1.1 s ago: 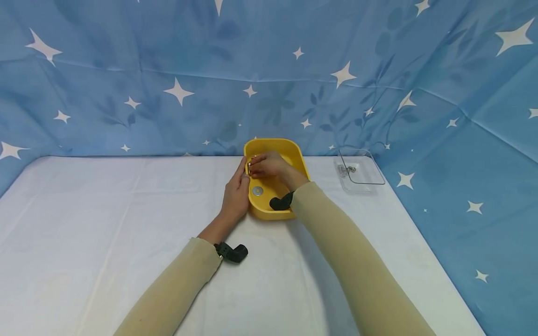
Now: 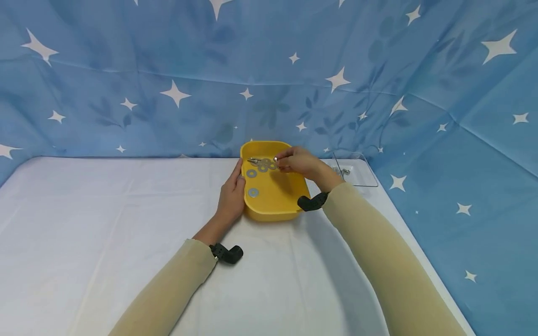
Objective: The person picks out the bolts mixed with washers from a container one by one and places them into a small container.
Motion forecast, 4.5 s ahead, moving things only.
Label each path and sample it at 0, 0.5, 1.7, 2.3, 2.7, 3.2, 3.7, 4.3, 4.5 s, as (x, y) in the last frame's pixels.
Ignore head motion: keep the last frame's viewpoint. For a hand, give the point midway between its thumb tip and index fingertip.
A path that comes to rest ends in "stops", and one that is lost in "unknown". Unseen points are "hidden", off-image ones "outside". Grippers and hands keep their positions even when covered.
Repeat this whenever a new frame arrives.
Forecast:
small silver bolt: (276, 161) (306, 155) (350, 168) (346, 173) stops
right hand: (279, 160) (309, 153) (354, 168) (352, 175) (349, 177) (349, 179) (351, 172) (334, 152) (322, 148)

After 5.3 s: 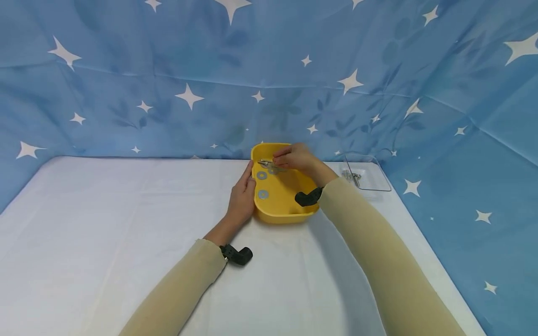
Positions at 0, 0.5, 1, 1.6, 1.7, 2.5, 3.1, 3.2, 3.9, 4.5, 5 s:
small silver bolt: (265, 162) (265, 162) (261, 165) (259, 169) (258, 170) (257, 170) (256, 172) (257, 172) (267, 166) (310, 156) (345, 161)
right hand: (278, 158) (272, 160) (267, 162) (265, 165) (264, 165) (261, 167) (260, 169) (260, 169) (270, 164) (313, 153) (348, 157)

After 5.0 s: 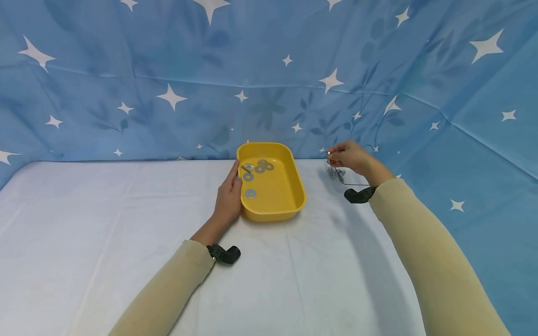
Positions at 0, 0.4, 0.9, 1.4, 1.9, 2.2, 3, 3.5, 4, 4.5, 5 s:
small silver bolt: (329, 158) (341, 165) (343, 173) stops
right hand: (331, 154) (345, 161) (348, 172) (348, 174) (346, 157) (329, 146) (268, 157) (257, 163) (249, 165) stops

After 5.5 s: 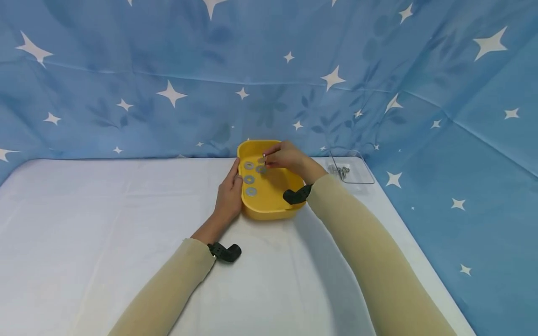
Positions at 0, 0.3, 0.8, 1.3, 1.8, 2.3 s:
small silver bolt: (264, 160) (285, 157) (324, 155) (343, 163) (341, 169) hidden
right hand: (267, 158) (288, 155) (326, 153) (346, 162) (345, 169) unknown

